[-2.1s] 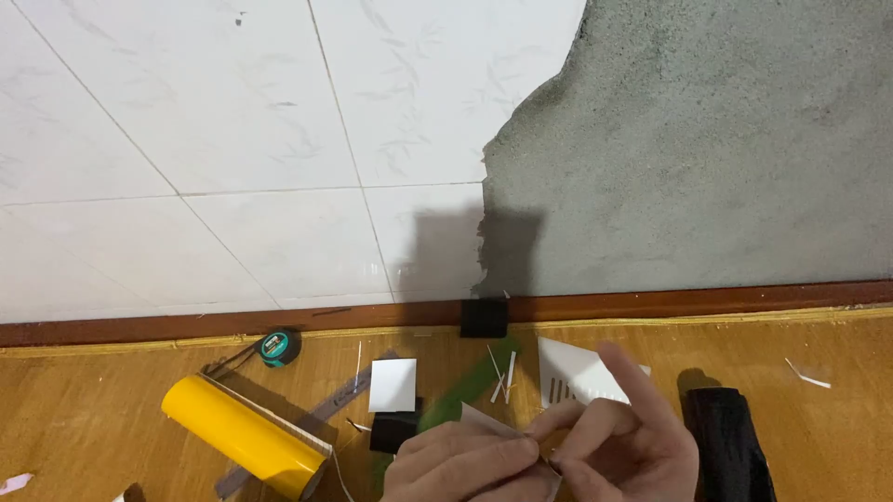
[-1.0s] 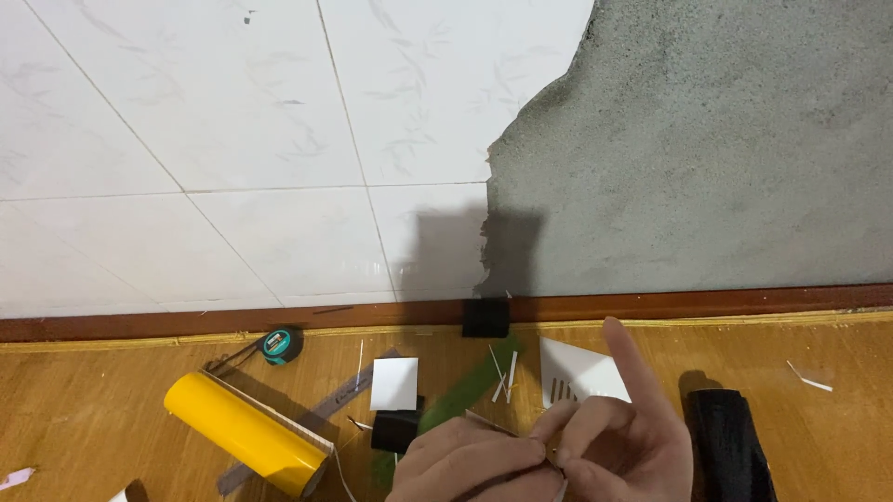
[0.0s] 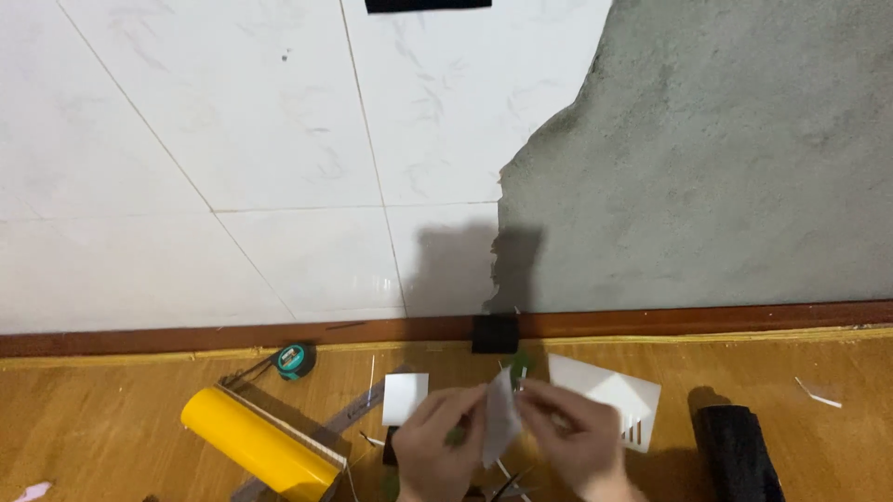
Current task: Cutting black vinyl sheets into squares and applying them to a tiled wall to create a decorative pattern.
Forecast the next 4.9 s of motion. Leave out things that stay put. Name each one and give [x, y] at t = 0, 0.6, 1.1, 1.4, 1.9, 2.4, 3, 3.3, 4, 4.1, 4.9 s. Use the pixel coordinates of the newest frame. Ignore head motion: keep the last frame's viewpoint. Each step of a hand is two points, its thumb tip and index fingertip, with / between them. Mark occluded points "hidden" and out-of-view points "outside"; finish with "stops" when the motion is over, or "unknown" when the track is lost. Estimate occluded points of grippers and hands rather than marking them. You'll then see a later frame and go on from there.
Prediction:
black vinyl square: [500, 416] [499, 447] [501, 458] [501, 455] [503, 461] [506, 460] [503, 454] [504, 455] [506, 458] [506, 459] [514, 419]
left hand: [484, 411]/[484, 386] [491, 432]/[497, 417] [493, 433]/[494, 421] [494, 431]/[492, 421] [494, 433]/[493, 423] [496, 434]/[496, 427] [492, 438]/[498, 429] [494, 441]/[501, 436] [497, 436]/[497, 432] [496, 431]/[494, 429] [491, 418]/[480, 378]
right hand: [522, 415]/[524, 386] [508, 418]/[513, 372] [509, 414]/[518, 361] [505, 416]/[518, 360] [506, 416]/[517, 357] [505, 419]/[518, 355] [509, 427]/[510, 359] [513, 421]/[507, 361] [512, 416]/[526, 352] [517, 410]/[529, 354] [504, 423]/[491, 367]

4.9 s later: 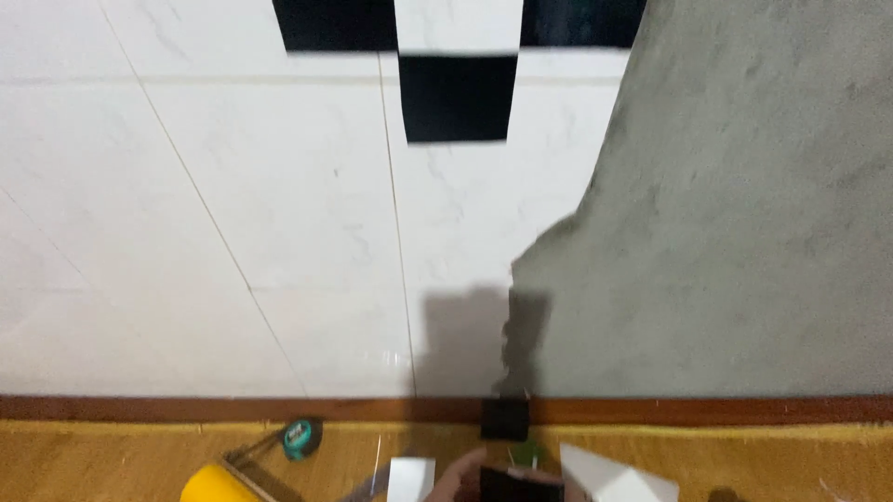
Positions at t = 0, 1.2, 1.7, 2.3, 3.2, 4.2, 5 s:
black vinyl square: [520, 487] [551, 199] [546, 196] stops
left hand: [498, 485]/[487, 442] [518, 186]/[507, 187] [516, 183]/[502, 187] [514, 183]/[500, 188] [513, 173]/[481, 214] [528, 288]/[514, 216] [525, 273]/[518, 203]
right hand: [511, 489]/[498, 431] [554, 199]/[557, 197] [549, 193]/[563, 204] [555, 188]/[565, 202] [551, 187]/[564, 218] [551, 188]/[566, 221] [558, 184]/[563, 214]

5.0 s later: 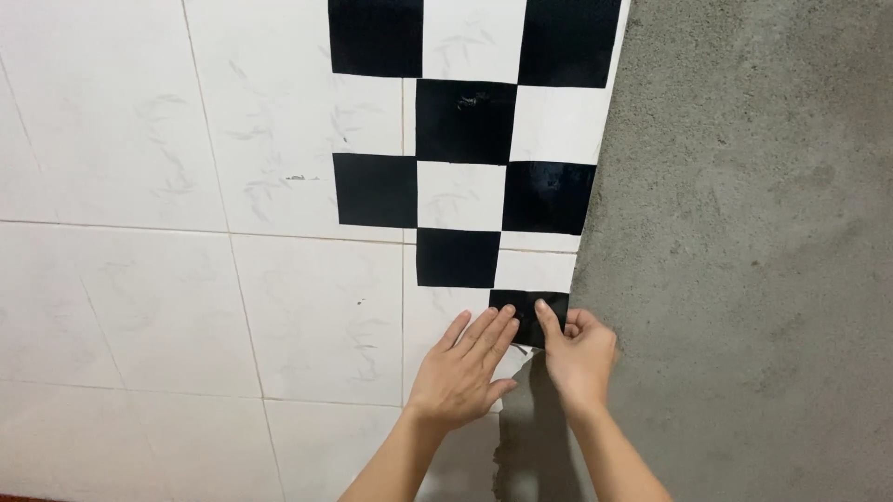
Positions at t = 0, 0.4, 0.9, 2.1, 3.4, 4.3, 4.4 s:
left hand: [515, 382]/[511, 320] [534, 372]/[521, 297] [530, 386]/[522, 303] [511, 371]/[519, 326] [487, 393]/[510, 317] [511, 384]/[521, 303] [512, 389]/[521, 305]
right hand: [543, 308]/[547, 333] [544, 307]/[550, 333] [542, 309]/[548, 329] [542, 311]/[551, 330] [525, 317]/[550, 318] stops

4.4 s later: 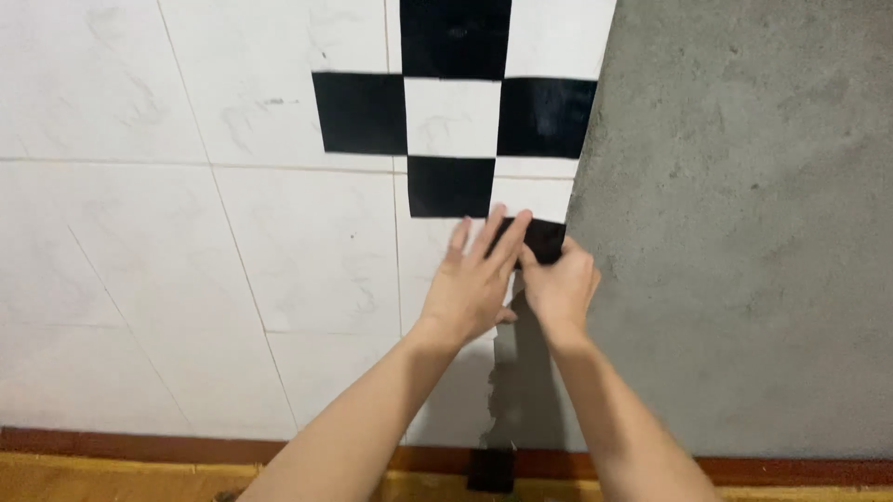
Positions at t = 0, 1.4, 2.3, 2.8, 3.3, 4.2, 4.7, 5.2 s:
black vinyl square: [532, 241] [520, 239] [509, 246] [519, 252] [511, 240] [518, 242] stops
white slotted plastic scraper: hidden [471, 419] [488, 247] [492, 242] [488, 231] [494, 223] [512, 235] [518, 229]
white backing paper: hidden hidden [524, 255] [540, 239] [538, 235] [520, 244] [554, 252] [563, 252]
left hand: [507, 319]/[518, 234] [455, 400]/[446, 435] [479, 266]/[473, 281] [482, 263]/[477, 280] [476, 267]/[475, 264] [481, 261]/[475, 280] [498, 270]/[490, 284] [500, 264]/[493, 276]
right hand: [521, 249]/[541, 251] [509, 243]/[535, 245] [521, 265]/[526, 257] [536, 249]/[536, 262] [535, 243]/[547, 260] [524, 246]/[586, 171] [550, 254]/[586, 181] [580, 259]/[581, 187]

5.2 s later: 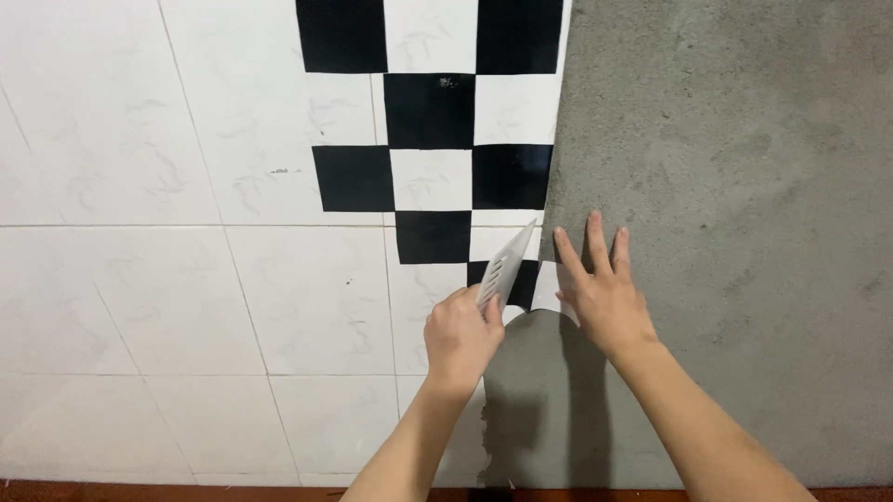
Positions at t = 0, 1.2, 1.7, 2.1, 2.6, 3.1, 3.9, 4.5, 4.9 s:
right hand: [564, 292]/[559, 227] [533, 289]/[546, 275] [497, 273]/[494, 258] [508, 274]/[502, 258] [546, 285]/[559, 268] [542, 292]/[564, 283] [541, 294]/[569, 284] stops

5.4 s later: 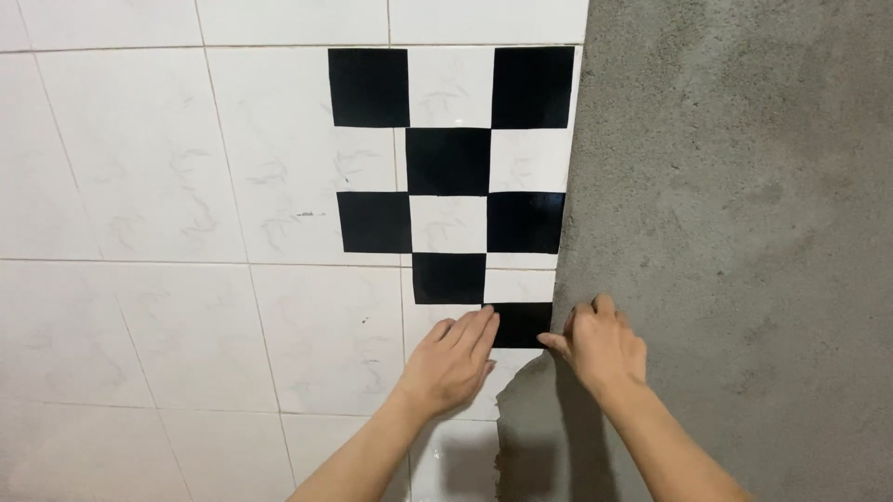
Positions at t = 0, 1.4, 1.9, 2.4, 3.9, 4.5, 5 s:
black vinyl square: [519, 325] [520, 321] [522, 340] outside outside outside outside
left hand: [491, 359]/[491, 314] [498, 321]/[496, 303] [505, 354]/[510, 346] outside outside outside outside
right hand: [545, 342]/[579, 337] [542, 338]/[578, 326] [579, 394]/[581, 386] unknown

